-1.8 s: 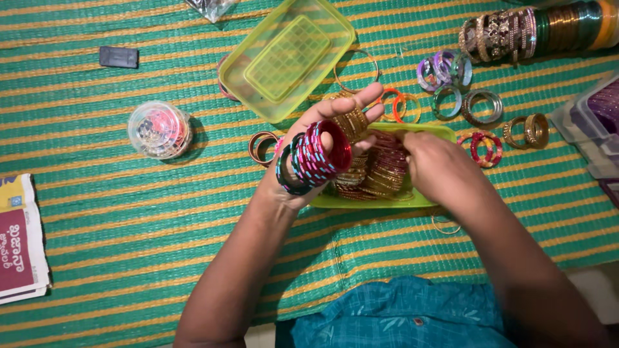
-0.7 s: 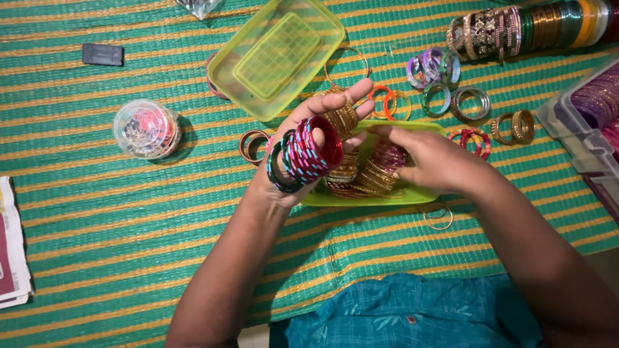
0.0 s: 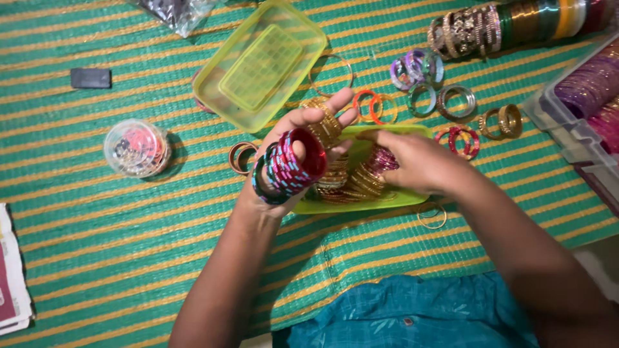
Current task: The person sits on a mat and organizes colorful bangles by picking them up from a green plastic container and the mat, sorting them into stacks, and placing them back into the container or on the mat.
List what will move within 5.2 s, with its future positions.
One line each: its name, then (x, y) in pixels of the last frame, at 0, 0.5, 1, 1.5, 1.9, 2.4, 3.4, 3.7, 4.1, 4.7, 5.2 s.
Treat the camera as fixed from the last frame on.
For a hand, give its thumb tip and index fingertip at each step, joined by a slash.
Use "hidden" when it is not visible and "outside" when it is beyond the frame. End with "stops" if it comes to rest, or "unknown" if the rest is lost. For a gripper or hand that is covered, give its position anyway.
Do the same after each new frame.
red and green patterned bangle stack: (289, 165) (292, 166) (305, 187) (325, 202) (305, 199) (288, 198) (276, 203) (281, 205) (283, 211) (286, 201) (291, 204)
magenta bangle stack: (384, 159) (399, 159) (549, 184) (535, 182) (528, 168) (512, 164) stops
gold bangle stack: (323, 124) (327, 121) (353, 137) (368, 144) (351, 143) (331, 148) (316, 158) (321, 160) (326, 173) (329, 159) (335, 159)
gold bangle stack: (364, 183) (364, 183) (364, 183) (364, 183) (364, 183) (364, 183) (367, 197) (378, 190) (414, 166) (389, 178) (392, 201)
left hand: (298, 149)/(319, 114) (302, 150)/(319, 118) (309, 189)/(342, 138) (337, 212)/(377, 166) (325, 196)/(356, 148) (299, 204)/(337, 147) (306, 178)/(332, 144) (315, 175)/(341, 142) (314, 195)/(351, 148) (318, 185)/(346, 156) (320, 171)/(357, 137)
right hand: (380, 179)/(358, 136) (393, 182)/(384, 135) (532, 198)/(548, 161) (520, 197)/(551, 148) (517, 191)/(540, 138) (473, 174)/(481, 147) (364, 211)/(356, 163) (371, 206)/(364, 157) (415, 186)/(421, 123) (385, 208)/(361, 199) (399, 222)/(384, 190)

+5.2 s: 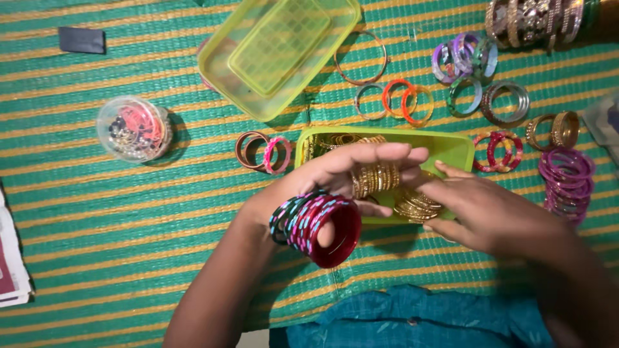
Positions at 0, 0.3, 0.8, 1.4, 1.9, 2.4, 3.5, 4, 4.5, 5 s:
red and green patterned bangle stack: (316, 227) (324, 231) (344, 228) (353, 229) (372, 245) (396, 313) (382, 319) (258, 245) (178, 216) (181, 222)
gold bangle stack: (375, 177) (391, 204) (466, 209) (465, 211) (449, 188) (440, 231) (437, 219) (450, 195) (429, 187) (403, 177)
gold bangle stack: (418, 198) (477, 179) (497, 208) (493, 209) hidden hidden hidden hidden hidden hidden
left hand: (358, 200)/(402, 146) (337, 263)/(422, 162) (337, 272)/(455, 167) (359, 272)/(469, 180) (394, 301)/(459, 175) outside/(464, 244) (375, 344)/(437, 255) (259, 247)/(249, 234) (169, 224)/(155, 210) (160, 245)/(155, 202)
right hand: (427, 229)/(414, 190) (477, 210)/(500, 137) (491, 247)/(555, 158) (491, 240)/(532, 146) (474, 206)/(470, 105) (439, 278)/(439, 172) (440, 248)/(455, 166) (443, 210)/(435, 179) unknown

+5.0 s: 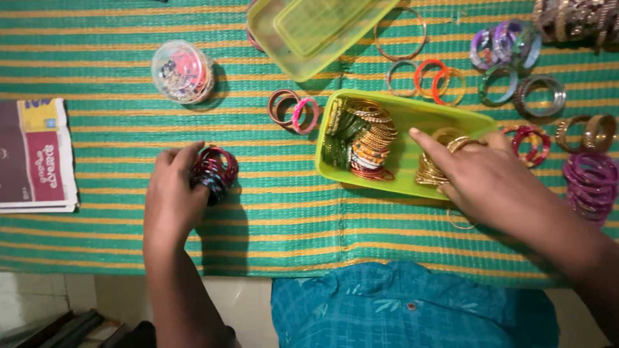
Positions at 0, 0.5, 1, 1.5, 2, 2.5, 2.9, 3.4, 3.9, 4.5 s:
gold bangle stack: (443, 159) (434, 169) (436, 165) (463, 155) (456, 151) (448, 161) (438, 164) (442, 159) (430, 163) (430, 161)
left hand: (196, 186)/(198, 144) (206, 208)/(194, 161) (312, 223)/(324, 201) (446, 168)/(455, 130) (460, 141)/(458, 122) (466, 140)/(450, 137) (459, 135)/(444, 138) (403, 167)/(413, 139) (393, 170)/(397, 169) (400, 173)/(407, 166)
right hand: (442, 184)/(413, 130) (457, 168)/(408, 123) (456, 151)/(419, 113) (560, 179)/(553, 165) (555, 191)/(553, 180) (545, 185)/(542, 174) (542, 184)/(538, 173) (536, 186)/(532, 177) (480, 178)/(475, 158) (454, 155)/(445, 135)

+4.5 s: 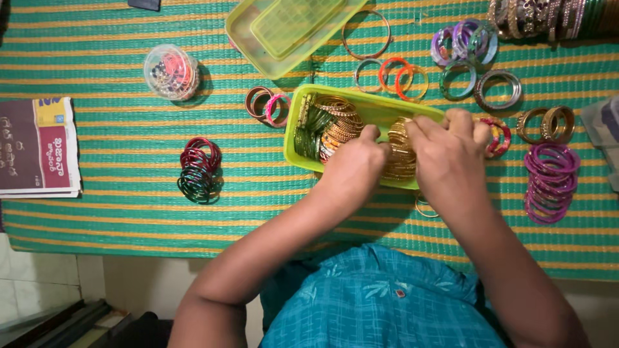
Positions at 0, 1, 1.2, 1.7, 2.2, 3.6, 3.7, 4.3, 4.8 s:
gold bangle stack: (400, 150) (413, 138) (416, 140) (415, 139) (421, 140) (421, 145) (418, 144) (413, 148) (413, 148)
left hand: (373, 162)/(379, 155) (417, 156)/(390, 120) (416, 152)/(386, 112) (413, 158)/(382, 120) (410, 136)/(402, 104) (402, 156)/(425, 117) (395, 154)/(411, 114) (408, 121)/(390, 118) (408, 120)/(386, 112)
right hand: (419, 142)/(409, 122) (490, 128)/(479, 121) (491, 126)/(481, 120) (508, 123)/(497, 113) (507, 122)/(494, 112) (498, 125)/(485, 119) (498, 125)/(485, 119) (504, 125)/(492, 117) (507, 129)/(494, 117)

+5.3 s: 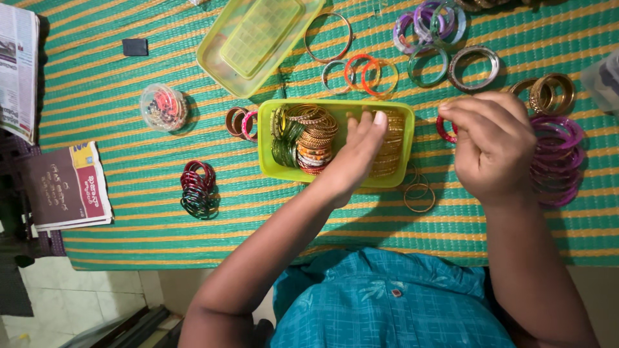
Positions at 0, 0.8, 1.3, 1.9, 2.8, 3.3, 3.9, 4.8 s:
gold bangle stack: (387, 145) (388, 145) (370, 117) stops
left hand: (380, 118)/(370, 112) (382, 130)/(366, 114) (267, 140)/(271, 126) (243, 109)/(236, 92) (232, 108)/(228, 88) (236, 109)/(230, 89) stops
right hand: (462, 113)/(445, 109) (463, 114)/(444, 108) (454, 115)/(438, 113) (319, 175)/(306, 159) (300, 142)/(299, 106) (298, 146)/(302, 97) (301, 153)/(303, 102) (300, 169)/(291, 105)

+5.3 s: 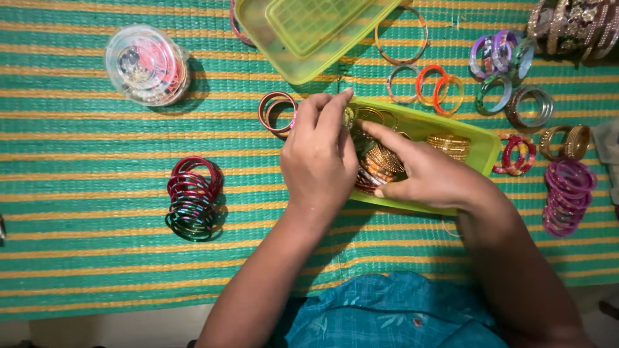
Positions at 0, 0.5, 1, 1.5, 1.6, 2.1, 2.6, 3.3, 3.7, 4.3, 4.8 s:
mixed gold, orange and white bangles: (382, 162) (382, 164) (378, 166) (381, 167) (378, 165) (376, 150) (376, 148) (380, 154) (377, 153) (378, 155) (397, 161)
left hand: (340, 125)/(347, 89) (342, 116)/(349, 90) (343, 116)/(342, 91) (343, 116)/(346, 91) (342, 116)/(345, 91) (351, 121)/(355, 96) (352, 121)/(357, 101) (348, 119)/(352, 100) (347, 120)/(352, 101) (355, 128)/(363, 112) (382, 157)/(392, 120)
right hand: (378, 197)/(363, 123) (382, 199)/(362, 126) (376, 200)/(356, 122) (382, 200)/(358, 122) (384, 200)/(358, 127) (378, 194)/(353, 153) (384, 187)/(368, 140) (390, 163)/(393, 119) (384, 171)/(390, 117) (381, 167)/(386, 119) (387, 164)/(388, 118)

